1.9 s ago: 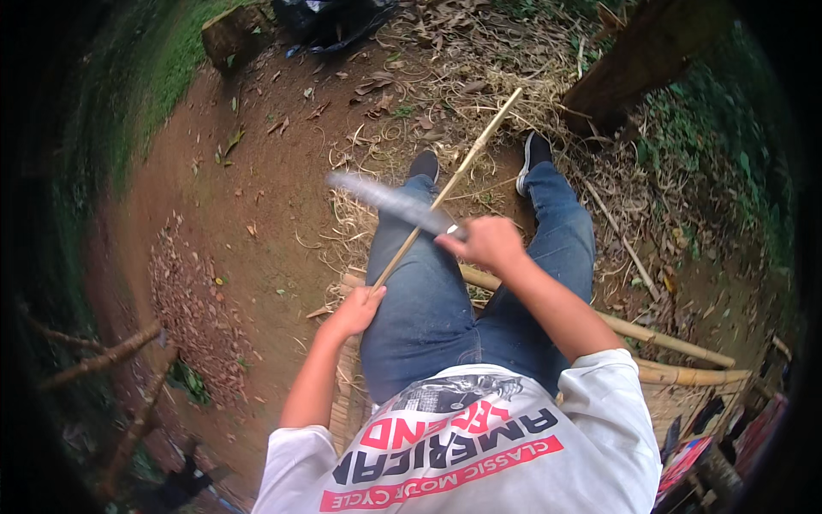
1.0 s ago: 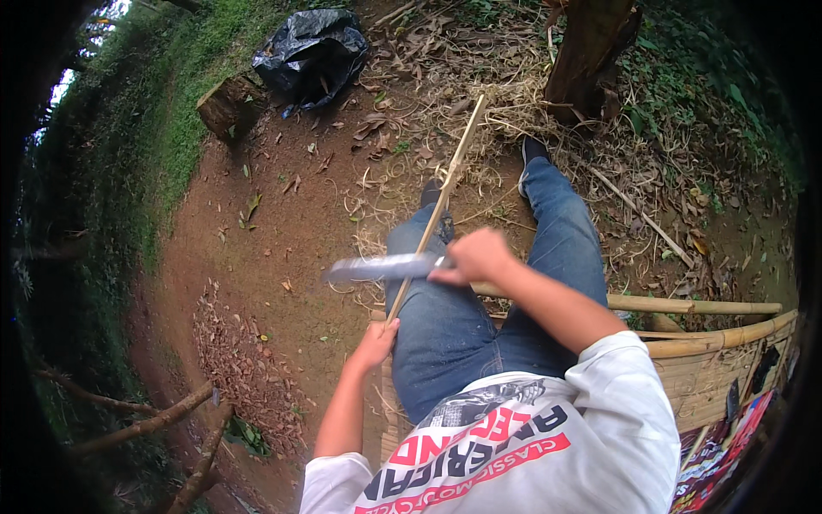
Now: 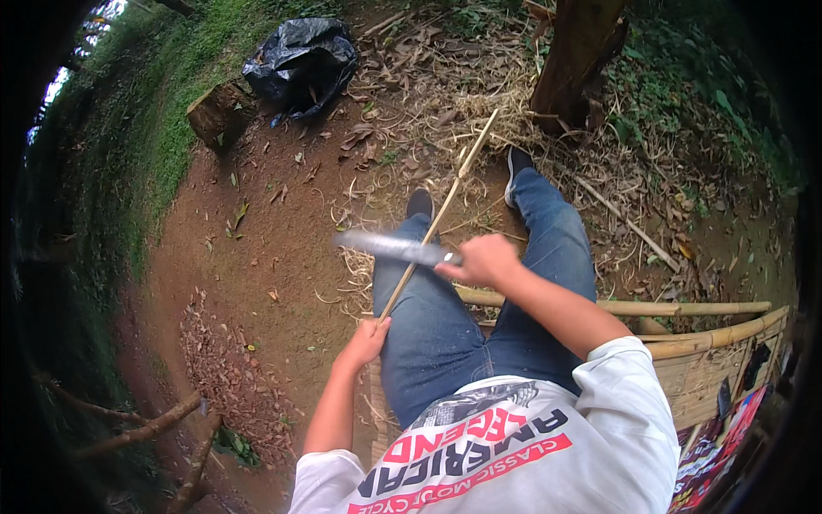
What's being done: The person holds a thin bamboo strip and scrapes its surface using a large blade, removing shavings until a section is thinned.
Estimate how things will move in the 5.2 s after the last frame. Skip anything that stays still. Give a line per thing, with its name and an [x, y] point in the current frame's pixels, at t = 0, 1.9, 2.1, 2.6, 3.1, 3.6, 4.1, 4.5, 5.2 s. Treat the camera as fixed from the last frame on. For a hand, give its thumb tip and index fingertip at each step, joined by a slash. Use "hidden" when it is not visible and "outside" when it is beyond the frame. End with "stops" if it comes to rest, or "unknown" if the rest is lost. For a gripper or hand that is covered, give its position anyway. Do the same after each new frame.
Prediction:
thin bamboo strip: [434, 225] [418, 207] [416, 204] [426, 221] [417, 240] [410, 270] [415, 301] [414, 306] [386, 343]
large machete knife: [411, 251] [527, 195] [530, 198] [531, 191] [533, 192] [536, 200] [510, 203] [402, 277] [409, 277]
left hand: [389, 320]/[381, 336] [374, 309]/[371, 336] [378, 307]/[376, 324] [389, 330]/[380, 340] [393, 371]/[387, 381] [378, 378]/[371, 401] [371, 395]/[365, 419] [368, 397]/[360, 419] [379, 364]/[357, 349]
right hand: [442, 269]/[477, 261] [538, 244]/[562, 239] [543, 249]/[566, 241] [545, 246]/[566, 239] [545, 244]/[564, 243] [545, 244]/[565, 239] [524, 261]/[537, 265] [439, 321]/[454, 304] [436, 325]/[449, 316]

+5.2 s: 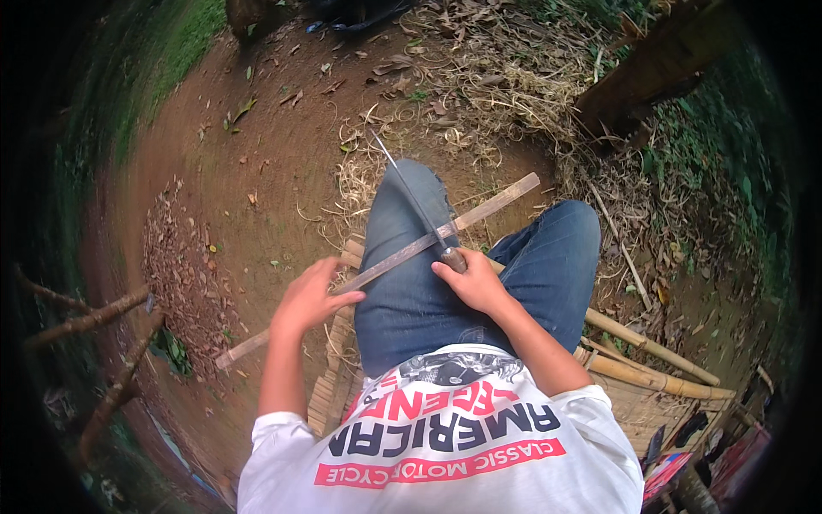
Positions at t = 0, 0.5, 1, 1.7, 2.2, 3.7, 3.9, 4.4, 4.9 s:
thin bamboo strip: [374, 272] [367, 274] [363, 278] [389, 271] [401, 259] [351, 121] [282, 102] [272, 119] [394, 111]
large machete knife: [420, 209] [428, 209] [430, 206] [458, 193] [463, 187] [516, 192] [520, 195] [521, 202] [555, 195]
left hand: [361, 293]/[339, 271] [359, 306]/[337, 283] [300, 331]/[279, 329] [328, 318]/[312, 326] [335, 316]/[327, 322] [346, 250]/[331, 272] [308, 195]/[305, 218] [306, 160]/[317, 204] [351, 206]/[346, 228]
right hand: [435, 267]/[447, 264] [439, 267]/[450, 267] [445, 266]/[456, 274] [473, 252]/[485, 256] [493, 248]/[499, 239] [509, 262]/[516, 256] [510, 264]/[519, 259] [508, 271]/[517, 264] [520, 262]/[531, 263]

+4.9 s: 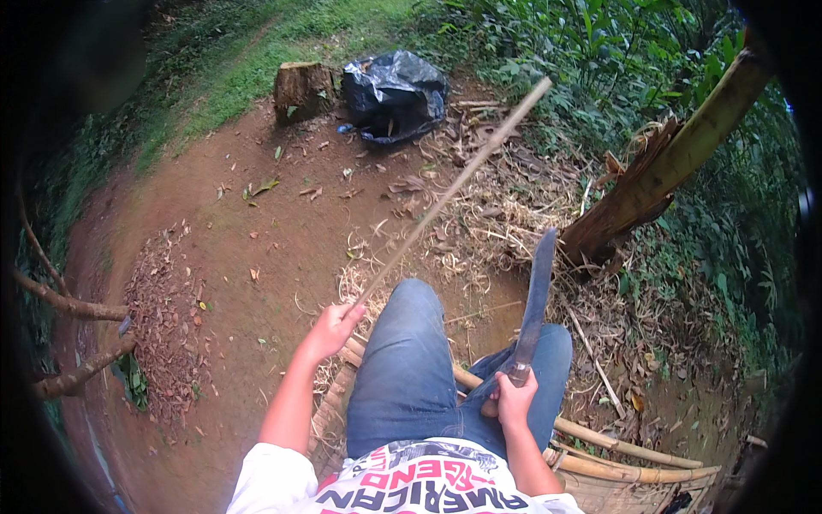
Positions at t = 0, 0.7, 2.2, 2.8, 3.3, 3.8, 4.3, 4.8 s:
thin bamboo strip: [414, 238] [405, 363] [408, 357] [413, 354] [416, 352] [407, 351] stops
large machete knife: [533, 317] [481, 310] [398, 336] [412, 327] [540, 262] [400, 329] [568, 257] [427, 310]
left hand: [366, 309]/[356, 326] [362, 388]/[340, 396] [383, 388]/[366, 407] [386, 386]/[371, 403] [387, 386]/[373, 403] [383, 385]/[370, 401] [378, 386]/[367, 403] [378, 384]/[362, 402]
right hand: [498, 373]/[508, 373] [473, 373]/[484, 370] [454, 370]/[460, 364] [462, 360]/[465, 355] [546, 310]/[551, 310] [459, 358]/[463, 352] [570, 306]/[576, 310] [466, 356]/[473, 347]

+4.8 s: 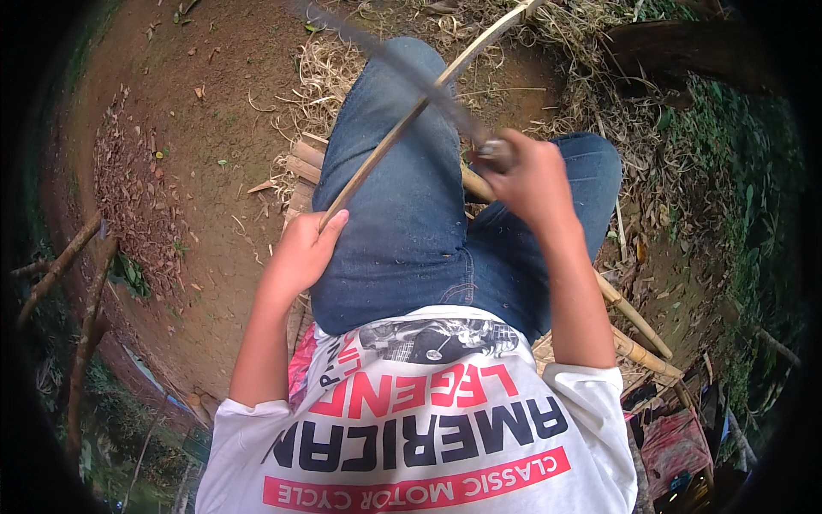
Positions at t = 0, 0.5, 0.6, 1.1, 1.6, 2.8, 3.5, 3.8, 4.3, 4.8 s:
large machete knife: [420, 84] [442, 79] [522, 46] [416, 84] [526, 37] [402, 109] [419, 97] [478, 63] [494, 54] [509, 53]
left hand: [345, 213]/[326, 242] [347, 213]/[329, 242] [348, 212]/[331, 241] [348, 212]/[332, 239] [352, 207]/[337, 233] [351, 211]/[336, 227] [353, 211]/[336, 227] [357, 207]/[340, 221] [360, 203]/[342, 217] [360, 198]/[343, 211]
right hand: [484, 164]/[496, 150] [525, 123]/[524, 112] [568, 116]/[568, 102] [511, 129]/[514, 119] [574, 117]/[582, 111] [500, 154]/[504, 147] [512, 148]/[518, 141] [546, 129]/[552, 122] [558, 125]/[565, 117] [560, 118]/[569, 120]

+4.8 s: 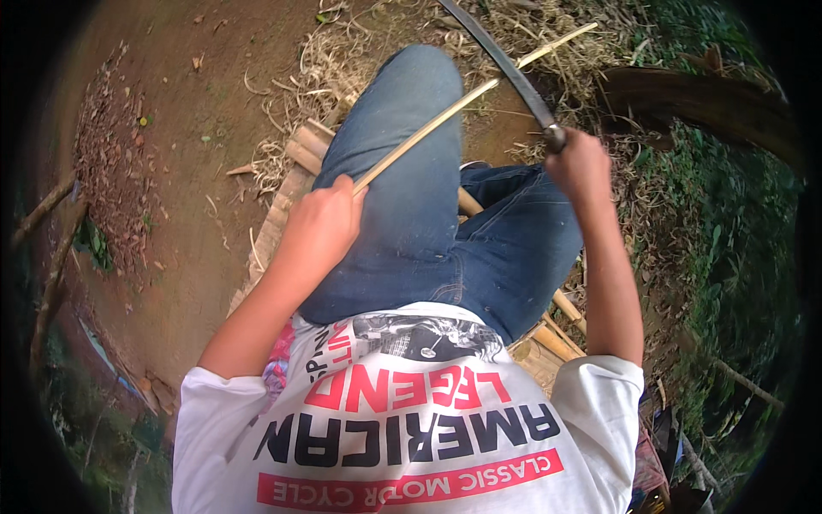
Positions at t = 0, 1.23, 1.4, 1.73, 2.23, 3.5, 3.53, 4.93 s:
thin bamboo strip: [407, 144] [418, 112] [416, 108] [413, 102] [416, 109] [377, 128] [377, 129] [370, 164]
large machete knife: [515, 77] [444, 81] [439, 77] [510, 53] [574, 111] [643, 139] [632, 135] [501, 106]
left hand: [358, 190]/[338, 201] [342, 191]/[323, 202] [337, 187]/[319, 198] [321, 197]/[305, 207] [293, 220]/[278, 225] [252, 256]/[242, 259] [249, 257]/[239, 258] [320, 195]/[295, 219]
right hand: [551, 143]/[559, 145] [499, 166]/[505, 160] [487, 159]/[493, 155] [540, 145]/[548, 140] [550, 184]/[552, 178] [595, 187]/[589, 196] [585, 178]/[577, 188] [475, 170]/[482, 183]

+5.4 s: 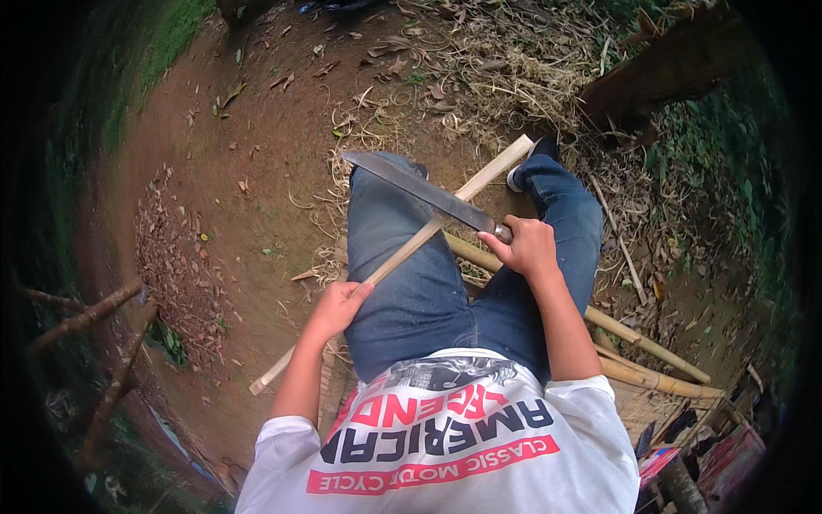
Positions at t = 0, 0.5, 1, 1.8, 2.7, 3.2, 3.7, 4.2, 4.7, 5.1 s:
large machete knife: [437, 198] [469, 208] [417, 194] [433, 169] [545, 135] [431, 168] [521, 144] [475, 147] [463, 143] [467, 164]
left hand: [371, 286]/[355, 305] [379, 286]/[366, 306] [375, 282]/[360, 304] [381, 276]/[364, 302] [369, 287]/[361, 304] [371, 292]/[364, 299] [381, 283]/[373, 292] [387, 281]/[376, 292] stops
right hand: [476, 237]/[506, 236] [510, 242]/[542, 242] [464, 235]/[496, 232] [473, 225]/[508, 226] [548, 191]/[547, 224] [479, 192]/[507, 199] [539, 185]/[543, 212] [510, 181]/[540, 193] [498, 188]/[526, 203] [512, 197]/[539, 210]

